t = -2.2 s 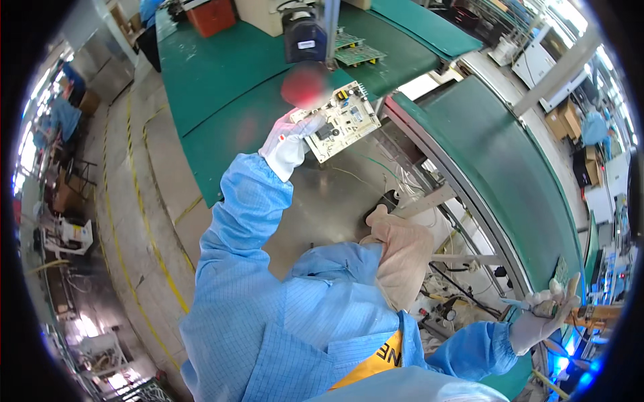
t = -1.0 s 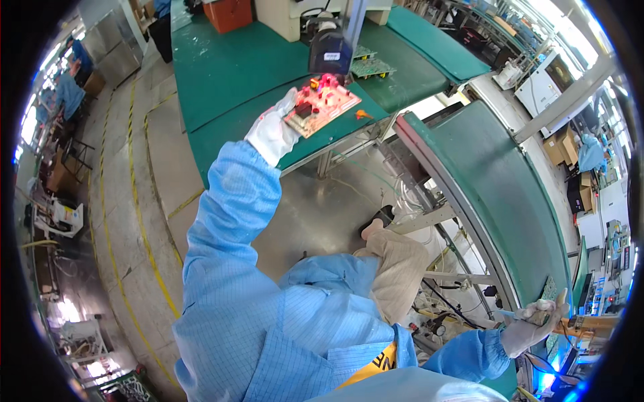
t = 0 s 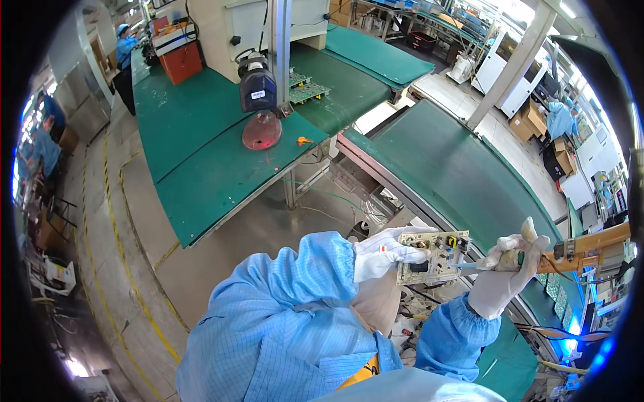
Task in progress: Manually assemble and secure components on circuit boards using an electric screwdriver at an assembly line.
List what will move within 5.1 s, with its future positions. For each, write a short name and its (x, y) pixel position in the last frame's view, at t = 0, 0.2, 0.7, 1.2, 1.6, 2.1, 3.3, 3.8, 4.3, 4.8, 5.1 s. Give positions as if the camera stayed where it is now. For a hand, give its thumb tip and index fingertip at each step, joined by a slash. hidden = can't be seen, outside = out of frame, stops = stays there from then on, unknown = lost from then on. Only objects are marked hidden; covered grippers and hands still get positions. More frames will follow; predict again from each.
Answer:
cream and green circuit board: (433, 257) (435, 264) (437, 272) (436, 278) (433, 276) (429, 278) (425, 276) (418, 271) (418, 261) (414, 248) (392, 155)
hanging orange dispenser tool with blue tip: (538, 261) (539, 264) (535, 258) (530, 264) (533, 262) (528, 260) (532, 262) (531, 269) (535, 262) (547, 281) (555, 293)
left hand: (425, 257)/(435, 234) (427, 264)/(436, 243) (428, 273)/(437, 253) (432, 278)/(439, 259) (426, 271)/(435, 256) (420, 265)/(429, 256) (406, 257)/(416, 249) (398, 251)/(406, 247) (403, 245)/(416, 244) (400, 239)/(416, 229) (385, 163)/(397, 139)
right hand: (543, 247)/(528, 221) (546, 252)/(527, 224) (544, 253)/(523, 222) (534, 250)/(522, 228) (544, 260)/(523, 233) (531, 249)/(518, 237) (543, 259)/(524, 235) (536, 266)/(522, 246) (545, 264)/(532, 243) (554, 285)/(539, 269) (561, 294)/(542, 276)

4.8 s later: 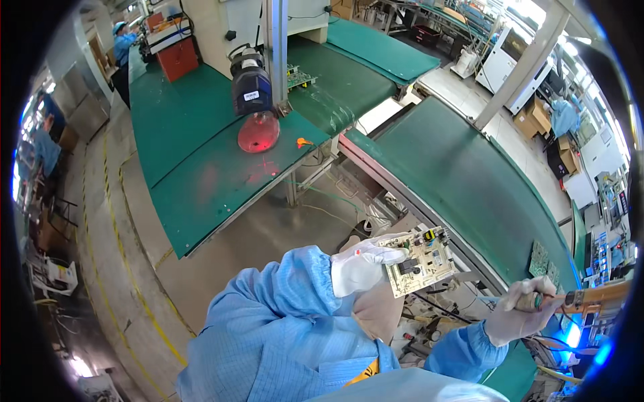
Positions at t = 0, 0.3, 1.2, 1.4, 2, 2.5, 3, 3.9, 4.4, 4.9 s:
cream and green circuit board: (420, 261) (399, 160) (317, 87) stops
cream and green circuit board: (538, 259) (538, 259) (536, 254) (530, 241) (487, 195) (387, 193) (277, 170) (268, 148) (279, 158) (436, 281)
hanging orange dispenser tool with blue tip: (553, 300) (560, 313) (539, 336) (539, 336) (539, 336) (539, 336) (554, 317) (554, 319) (554, 316) (553, 292)
left hand: (406, 253)/(422, 239) (392, 170)/(405, 142) (335, 102)/(345, 78) (430, 165)/(449, 136) (486, 195)/(492, 183) (365, 191)/(379, 182) (265, 177)/(272, 166) (244, 148)/(249, 141) (264, 160)/(274, 147) (422, 284)/(431, 276)
right hand: (560, 305)/(547, 287) (566, 314)/(549, 294) (534, 273)/(538, 264) (516, 250)/(522, 252) (554, 257)/(545, 244) (550, 366)/(562, 307) (556, 304)/(553, 283) (560, 306)/(555, 285) (554, 304)/(558, 282) (560, 277)/(551, 247)

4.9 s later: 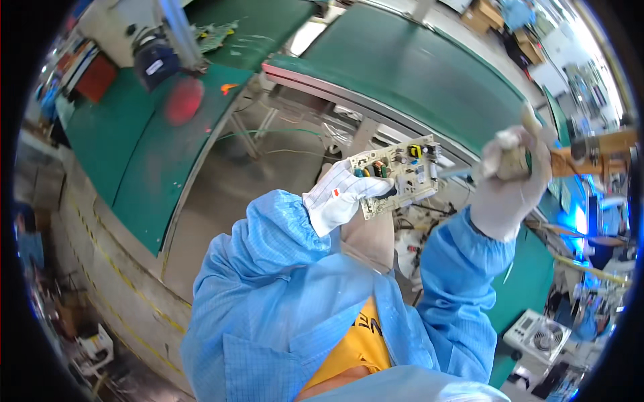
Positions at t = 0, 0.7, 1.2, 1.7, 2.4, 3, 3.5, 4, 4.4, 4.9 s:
cream and green circuit board: (396, 177) (430, 205) (421, 199) (424, 205) (420, 201) (411, 190) (412, 196) (394, 175) (292, 60) (223, 34)
cream and green circuit board: (536, 156) (536, 156) (536, 156) (536, 156) (536, 156) (536, 156) (536, 156) (536, 156) (536, 156) (527, 145)
hanging orange dispenser tool with blue tip: (545, 163) (537, 168) (542, 166) (538, 164) (534, 163) (538, 166) (535, 173) (550, 170) (561, 212) (568, 219)
left hand: (383, 185)/(393, 175) (411, 212)/(424, 207) (400, 212)/(414, 200) (406, 204)/(416, 197) (399, 197)/(409, 188) (387, 179)/(402, 179) (385, 181)/(401, 180) (384, 173)/(400, 159) (297, 71)/(301, 44) (221, 52)/(219, 34)
right hand: (548, 143)/(524, 111) (546, 155)/(519, 122) (562, 165)/(526, 128) (546, 162)/(522, 130) (547, 163)/(522, 135) (561, 182)/(532, 145) (553, 178)/(527, 148) (565, 213)/(554, 173) (562, 192)/(543, 171) (528, 160)/(531, 158)

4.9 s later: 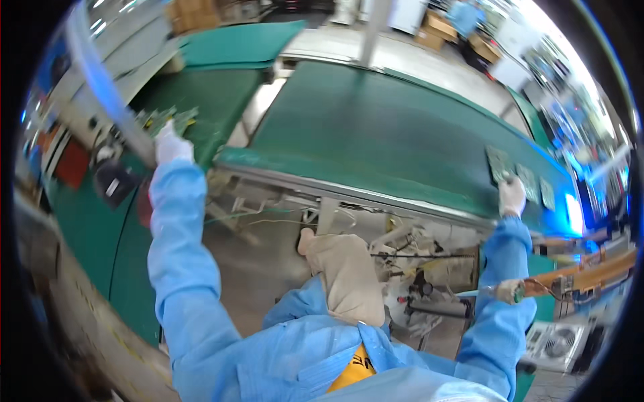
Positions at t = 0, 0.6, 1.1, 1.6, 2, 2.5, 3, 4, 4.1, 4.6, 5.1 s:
cream and green circuit board: (499, 165) (481, 156) (430, 150) (206, 198) (163, 223) (164, 216) (165, 194) (343, 245) (350, 252) (367, 265) (376, 282)
hanging orange dispenser tool with blue tip: (534, 287) (534, 287) (534, 287) (537, 299) (542, 269) (537, 266) (537, 268) (502, 236) (501, 241) (495, 232) (485, 254)
left hand: (178, 139)/(173, 119) (357, 148)/(364, 125) (423, 163)/(420, 143) (190, 215)/(195, 203) (147, 237)/(151, 225) (147, 231)/(151, 220) (144, 214)/(150, 204) (328, 252)/(342, 227) (337, 260)/(351, 234) (359, 274)/(372, 252) (370, 288)/(383, 268)
right hand: (503, 181)/(506, 177) (479, 171)/(481, 164) (508, 163)/(501, 139) (562, 310)/(566, 235) (543, 251)/(536, 215) (536, 245)/(528, 211) (542, 245)/(529, 213) (509, 200)/(473, 169) (508, 202)/(472, 170) (508, 202)/(472, 161) (497, 217)/(461, 185)

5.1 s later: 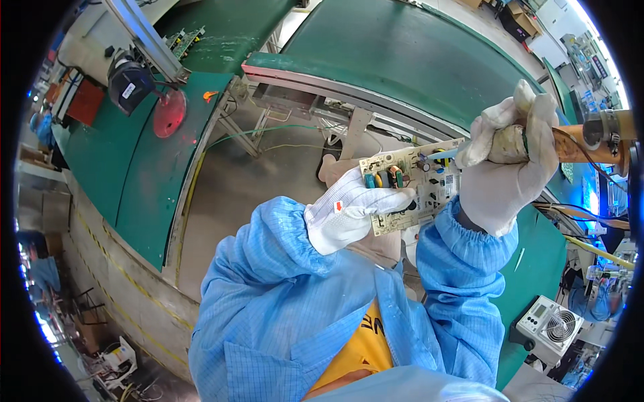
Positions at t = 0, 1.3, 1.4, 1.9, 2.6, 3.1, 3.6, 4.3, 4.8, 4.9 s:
cream and green circuit board: (413, 187) (402, 192) (401, 192) (399, 189) (391, 180) (390, 179) (360, 139) (197, 38) stops
cream and green circuit board: (554, 156) (554, 156) (554, 156) (554, 156) (554, 156) (554, 156) (554, 156) (537, 124) (530, 116) (517, 106)
hanging orange dispenser tool with blue tip: (544, 144) (546, 148) (548, 148) (546, 150) (555, 162) (551, 164) (564, 167) (553, 256) stops
left hand: (407, 191)/(418, 176) (383, 189)/(398, 175) (385, 188)/(399, 175) (374, 193)/(387, 168) (365, 165)/(380, 157) (362, 165)/(381, 156) (340, 136)/(357, 123) (194, 49)/(189, 30) (338, 43)/(342, 18) (394, 66)/(403, 41)
right hand: (548, 119)/(510, 81) (552, 134)/(522, 101) (555, 138)/(521, 103) (552, 134)/(521, 101) (564, 158)/(531, 116) (560, 153)/(529, 120) (584, 190)/(557, 133) (542, 146)/(547, 144) (527, 130)/(530, 127) (515, 116)/(517, 114)

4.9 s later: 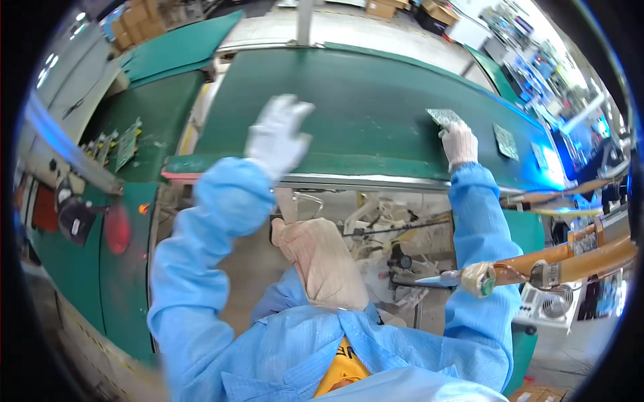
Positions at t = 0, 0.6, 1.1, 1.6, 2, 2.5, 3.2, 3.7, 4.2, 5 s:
cream and green circuit board: (445, 120) (327, 117) (185, 215) (137, 245) (134, 244) (132, 238) (131, 229) (272, 217) (344, 241) (346, 261)
hanging orange dispenser tool with blue tip: (508, 272) (508, 272) (521, 234) (525, 198) (525, 195) (523, 195) (513, 207) (483, 191) (468, 196) (452, 212)
left hand: (302, 134)/(305, 105) (318, 130)/(308, 108) (163, 239)/(162, 218) (121, 266)/(123, 252) (119, 264)/(120, 252) unknown
right hand: (445, 131)/(447, 128) (522, 135)/(482, 104) (535, 241)/(517, 173) (504, 204)/(495, 174) (498, 201)/(501, 176) (497, 199)/(502, 169) (474, 210)/(499, 181) (483, 178)/(446, 141) (458, 180)/(422, 141) (462, 193)/(402, 162)

